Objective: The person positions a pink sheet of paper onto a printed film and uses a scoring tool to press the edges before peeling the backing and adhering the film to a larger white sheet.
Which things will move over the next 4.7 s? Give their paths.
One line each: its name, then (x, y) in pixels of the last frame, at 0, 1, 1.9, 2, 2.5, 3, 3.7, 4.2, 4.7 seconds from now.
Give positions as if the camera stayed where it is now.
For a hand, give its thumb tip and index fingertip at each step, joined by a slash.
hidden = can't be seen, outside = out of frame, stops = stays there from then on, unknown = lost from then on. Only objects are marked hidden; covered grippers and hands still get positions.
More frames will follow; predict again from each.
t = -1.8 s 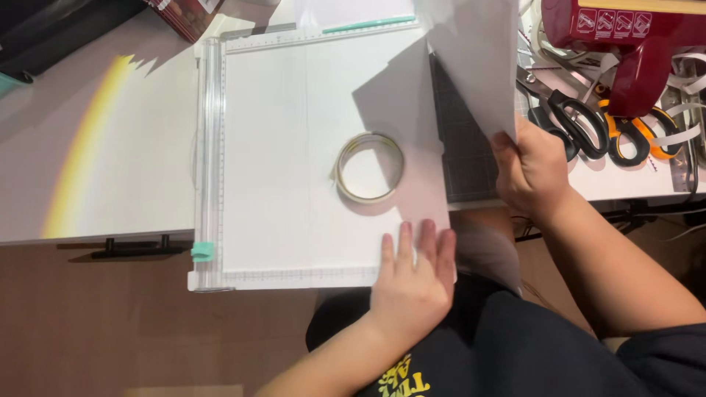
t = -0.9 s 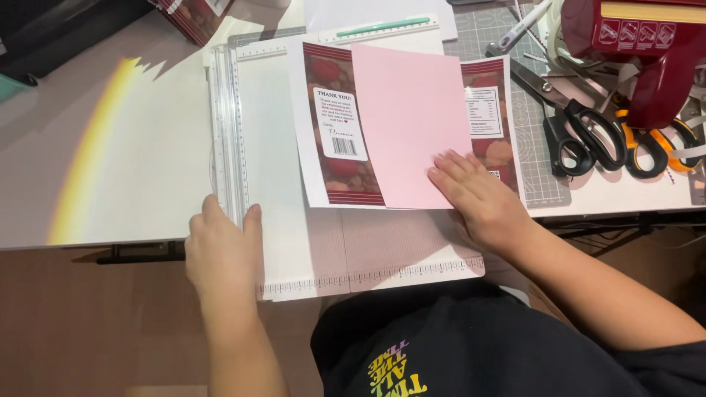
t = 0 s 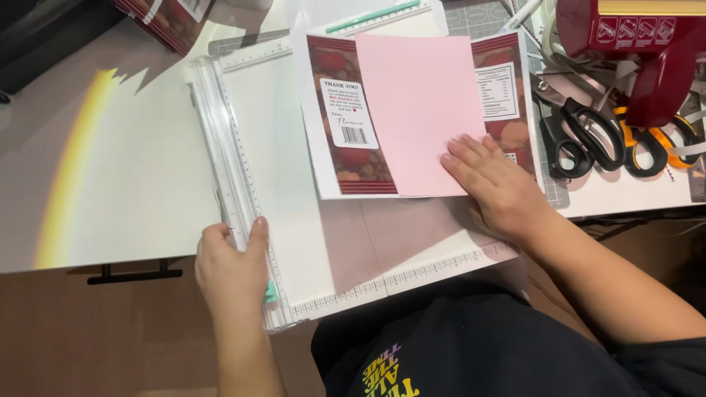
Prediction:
pink sheet of paper: (421, 116) (428, 109) (379, 142) (377, 140) (363, 142) stops
printed maroon wrapper sheet: (417, 116) (421, 110) (385, 145) (383, 143) (370, 143) stops
left hand: (260, 221)/(229, 230) (255, 233)/(211, 203) (172, 200)/(163, 194) (171, 193)/(163, 189) (355, 170)/(335, 123) (369, 156)/(347, 104) (370, 156)/(348, 103) (366, 158)/(343, 102) (364, 158)/(343, 102)
right hand: (465, 186)/(441, 158) (478, 181)/(449, 154) (427, 201)/(396, 184) (423, 199)/(393, 182) (414, 202)/(381, 186) stops

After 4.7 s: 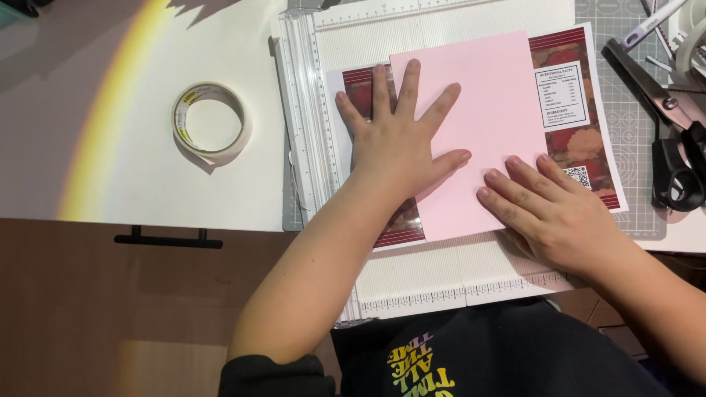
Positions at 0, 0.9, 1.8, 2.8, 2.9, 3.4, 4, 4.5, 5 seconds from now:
left hand: (470, 154)/(453, 84) (475, 150)/(455, 86) (366, 223)/(356, 133) (367, 205)/(368, 134) (367, 205)/(367, 135) (361, 241)/(360, 135) (389, 163)/(354, 112) (391, 159)/(353, 114) (393, 159)/(352, 109)
right hand: (503, 215)/(480, 192) (472, 140)/(481, 103) (453, 144)/(448, 102) (508, 155)/(536, 101) stops

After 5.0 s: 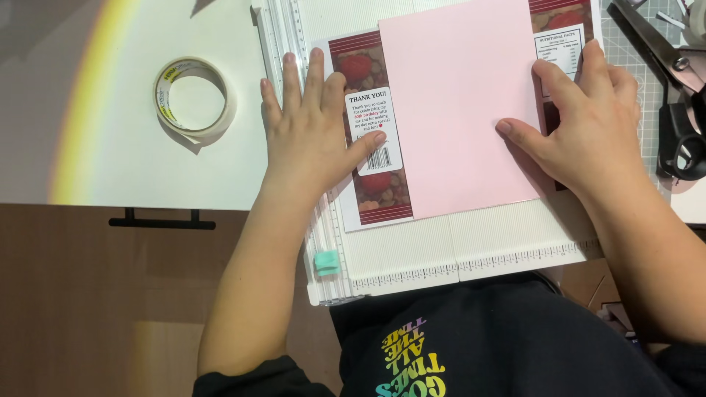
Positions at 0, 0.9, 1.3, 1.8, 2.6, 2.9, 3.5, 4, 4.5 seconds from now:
printed maroon wrapper sheet: (466, 115) (464, 113) (464, 113) (452, 105) (456, 109) stops
left hand: (381, 133)/(338, 82) (351, 217)/(340, 101) (353, 216)/(341, 102) (417, 134)/(371, 80) (521, 80)/(527, 24) (521, 81)/(525, 25) stops
right hand: (502, 130)/(536, 70) (501, 128)/(535, 71) (502, 127)/(535, 69) (504, 121)/(522, 65) outside outside outside outside outside

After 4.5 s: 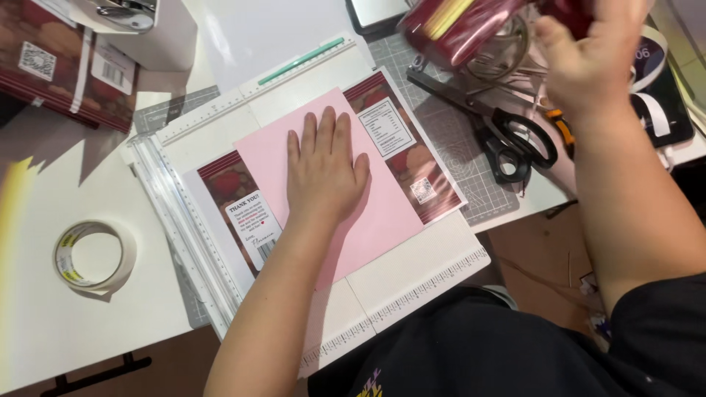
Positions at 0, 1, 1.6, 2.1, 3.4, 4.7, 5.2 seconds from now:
maroon paper crimper: (491, 13) (221, 33) (230, 32) (251, 3) stops
white pen-shaped scoring tool: (420, 63) (420, 63) (420, 63) (420, 63) (501, 66) (389, 177) (393, 176)
right hand: (545, 21)/outside (267, 17)/(272, 16) (319, 36)/(280, 40) (447, 11)/(438, 4) (473, 54)/(476, 75) (366, 152)/(363, 149) (367, 155)/(365, 148)

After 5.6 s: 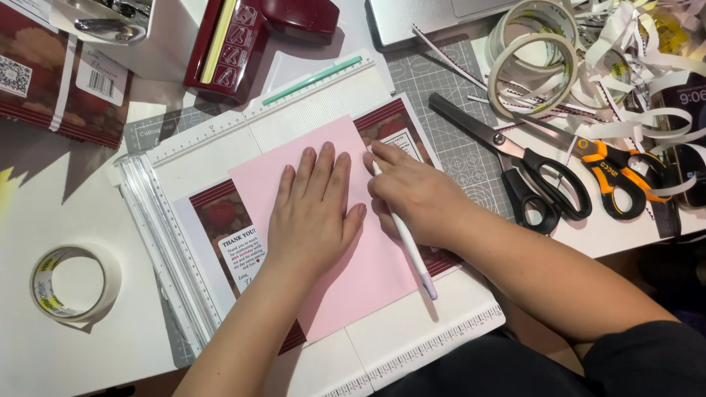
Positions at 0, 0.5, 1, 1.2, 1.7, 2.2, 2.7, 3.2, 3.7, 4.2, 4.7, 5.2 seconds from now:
white pen-shaped scoring tool: (404, 229) (402, 236) (399, 232) (399, 232) (400, 232) (434, 217) (444, 288) (433, 290) (437, 304) (459, 305) (464, 308) (467, 337)
left hand: (361, 203)/(344, 156) (355, 213)/(335, 164) (357, 206)/(338, 159) (359, 204)/(339, 158) (359, 193)/(342, 146) stops
right hand: (373, 201)/(374, 195) (364, 213)/(372, 200) (353, 238)/(370, 199) (355, 236)/(371, 198) (356, 238)/(372, 198) (376, 205)/(392, 177) (406, 301)/(443, 249) (398, 286)/(426, 253) (403, 300)/(426, 274) (426, 293)/(435, 273) (429, 290)/(443, 275) (432, 302)/(436, 284)

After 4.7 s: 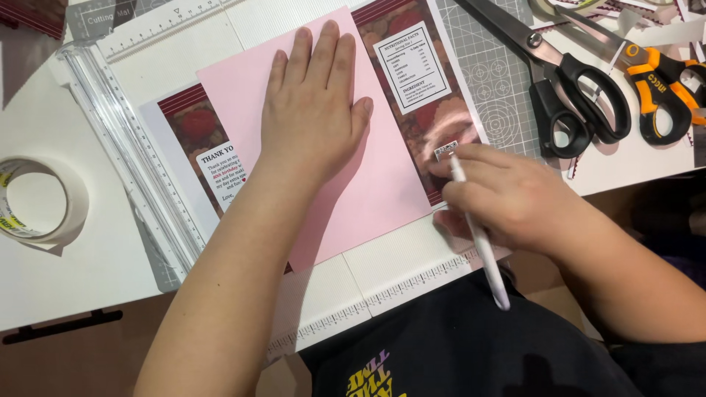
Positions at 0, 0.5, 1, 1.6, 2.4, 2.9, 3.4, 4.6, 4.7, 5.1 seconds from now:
white pen-shaped scoring tool: (479, 230) (477, 262) (484, 253) (460, 271) (460, 275) (468, 264) (471, 254) (498, 271) (495, 273) (506, 151)
left hand: (365, 100)/(345, 36) (366, 99)/(346, 37) (368, 99)/(346, 36) (366, 100)/(344, 36) (367, 101)/(345, 38) (367, 100)/(345, 36) (365, 100)/(345, 37) (388, 116)/(346, 38) (392, 119)/(345, 37) (398, 130)/(344, 35)
right hand: (438, 212)/(457, 195) (439, 228)/(445, 208) (437, 228)/(469, 213) (434, 226)/(434, 226) (421, 241)/(437, 236) (433, 243)/(444, 225) (433, 221)/(439, 218) (461, 246)/(467, 231) (457, 241)/(463, 231) (504, 160)/(429, 130)

